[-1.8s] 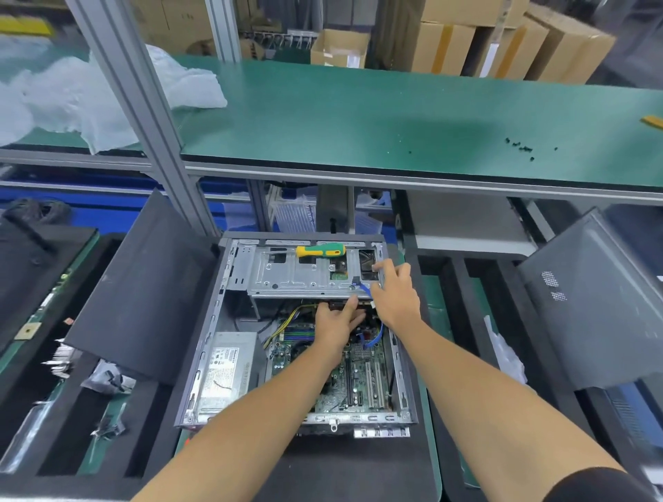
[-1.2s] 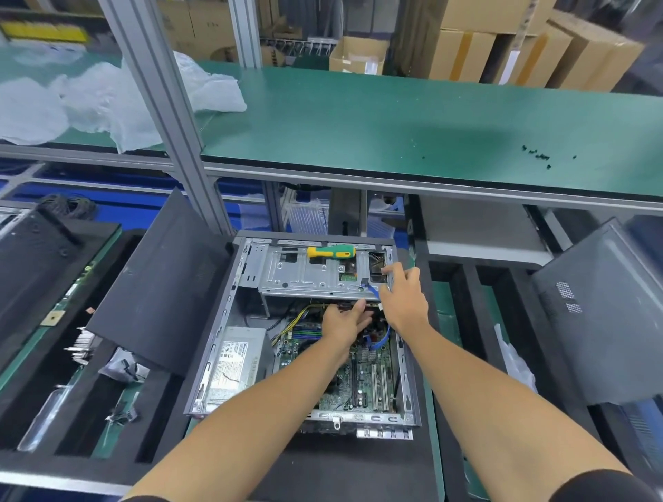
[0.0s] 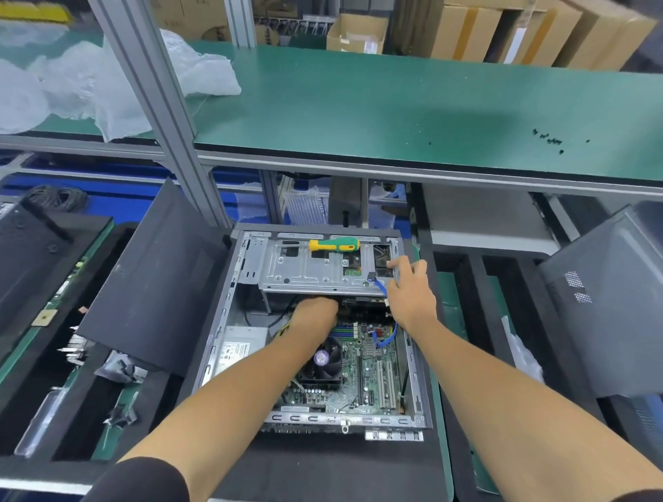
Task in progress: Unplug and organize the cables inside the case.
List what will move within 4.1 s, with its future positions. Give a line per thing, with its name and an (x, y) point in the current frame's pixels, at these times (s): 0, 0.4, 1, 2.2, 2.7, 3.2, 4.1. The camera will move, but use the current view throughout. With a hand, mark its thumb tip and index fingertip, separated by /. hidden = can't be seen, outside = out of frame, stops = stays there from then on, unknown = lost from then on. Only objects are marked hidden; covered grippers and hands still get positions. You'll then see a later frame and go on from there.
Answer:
left hand: (324, 319)/(324, 320) (344, 322)/(339, 321) unknown

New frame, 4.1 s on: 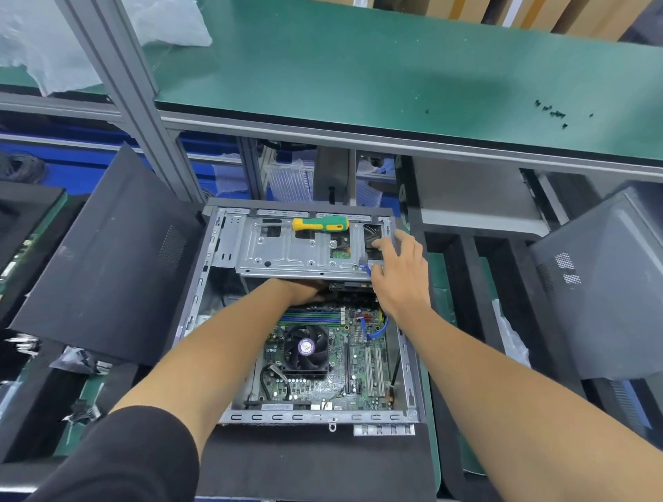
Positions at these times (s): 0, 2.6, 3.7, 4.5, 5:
left hand: (324, 286)/(320, 288) (329, 284)/(320, 277) (322, 290)/(323, 270) (324, 282)/(321, 278) (316, 264)/(337, 279)

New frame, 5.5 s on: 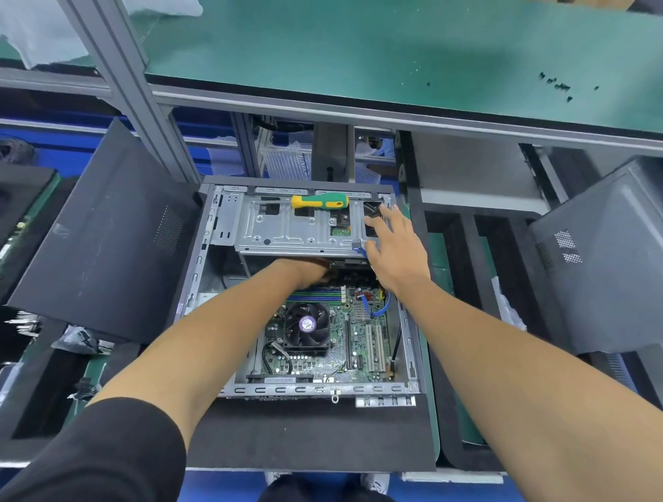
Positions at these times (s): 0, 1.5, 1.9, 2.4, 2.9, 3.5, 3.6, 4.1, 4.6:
left hand: (319, 234)/(326, 243) (320, 266)/(320, 275) (318, 249)/(332, 233) (328, 263)/(318, 266) (322, 270)/(322, 268) (329, 269)/(324, 280) (329, 267)/(325, 280) (327, 263)/(314, 265) (326, 261)/(318, 263)
right hand: (372, 239)/(369, 221) (351, 313)/(326, 289) (349, 321)/(327, 289) stops

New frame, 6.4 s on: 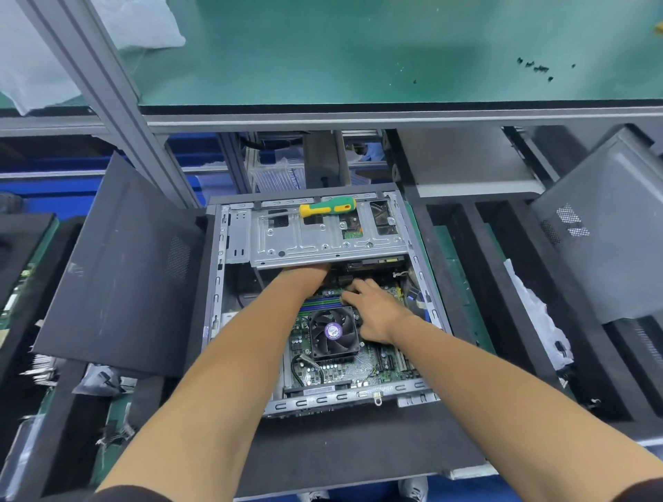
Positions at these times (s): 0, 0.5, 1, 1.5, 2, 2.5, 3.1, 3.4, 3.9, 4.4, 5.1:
yellow and black power cable bundle: hidden hidden hidden (347, 284) (282, 258) (269, 279) (285, 292) (288, 302) (274, 297) hidden hidden
right hand: (366, 324)/(343, 296) (367, 327)/(344, 297) (369, 327)/(344, 293) (365, 327)/(346, 292) (356, 308)/(335, 297) (331, 351)/(324, 309) (336, 361)/(323, 304) (318, 322)/(316, 291) (281, 330)/(272, 286) (289, 326)/(278, 319) (315, 309)/(319, 303)

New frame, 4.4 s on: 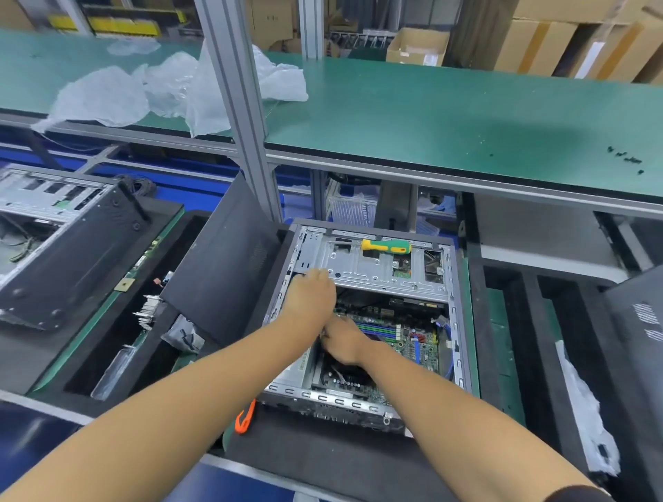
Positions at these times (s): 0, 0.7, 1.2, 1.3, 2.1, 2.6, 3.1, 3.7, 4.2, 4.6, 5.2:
blue SATA cable: (449, 367) (449, 367) (449, 367) (449, 367) (449, 367) (449, 367) (449, 367) (449, 367) (449, 367) (446, 357) (595, 326)
yellow and black power cable bundle: hidden hidden hidden hidden (305, 295) (320, 301) stops
left hand: (317, 295)/(319, 283) (327, 317)/(333, 310) (337, 304)/(337, 301) (336, 305)/(341, 302) (341, 307)/(341, 307) (387, 320)/(374, 322) (410, 346)/(406, 320) (404, 330)/(414, 324) (407, 331)/(415, 331) (412, 339)/(408, 333) (467, 281)/(466, 292)
right hand: (329, 336)/(321, 328) (354, 329)/(358, 326) (350, 318)/(357, 332) (349, 318)/(356, 331) (355, 318)/(356, 328) (402, 300)/(398, 308) (420, 270)/(410, 275) (418, 273)/(418, 280) (428, 279)/(417, 283) (429, 274)/(434, 290) (487, 257)/(477, 274)

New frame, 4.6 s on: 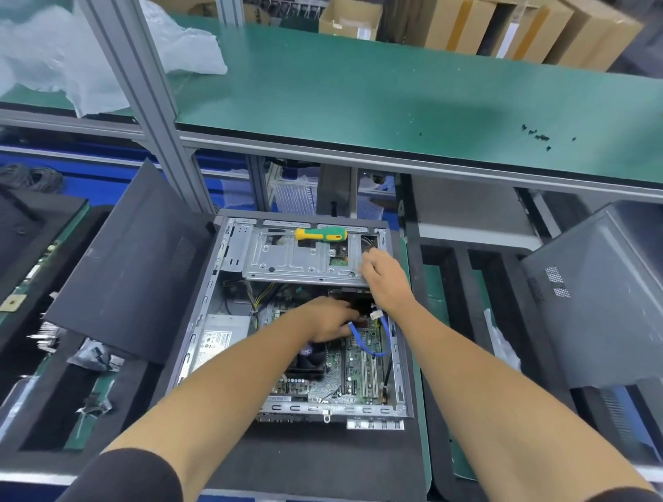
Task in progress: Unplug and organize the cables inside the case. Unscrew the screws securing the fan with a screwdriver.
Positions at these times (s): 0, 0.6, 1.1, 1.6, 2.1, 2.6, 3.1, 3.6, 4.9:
blue SATA cable: (377, 352) (484, 306) (534, 359) (595, 378) (627, 438) (612, 465) hidden hidden hidden
left hand: (353, 327)/(350, 321) (399, 267)/(399, 278) (481, 294)/(477, 284) (517, 310)/(522, 314) (545, 388)/(545, 379) (529, 418)/(532, 414) (486, 329)/(472, 327) (360, 308)/(342, 321) (375, 330)/(368, 322)
right hand: (365, 262)/(370, 277) (418, 240)/(409, 258) (474, 278)/(459, 279) (527, 327)/(527, 331) (558, 377)/(547, 375) (567, 396)/(552, 399) (487, 324)/(483, 330) (393, 262)/(396, 273) (389, 267)/(393, 277)

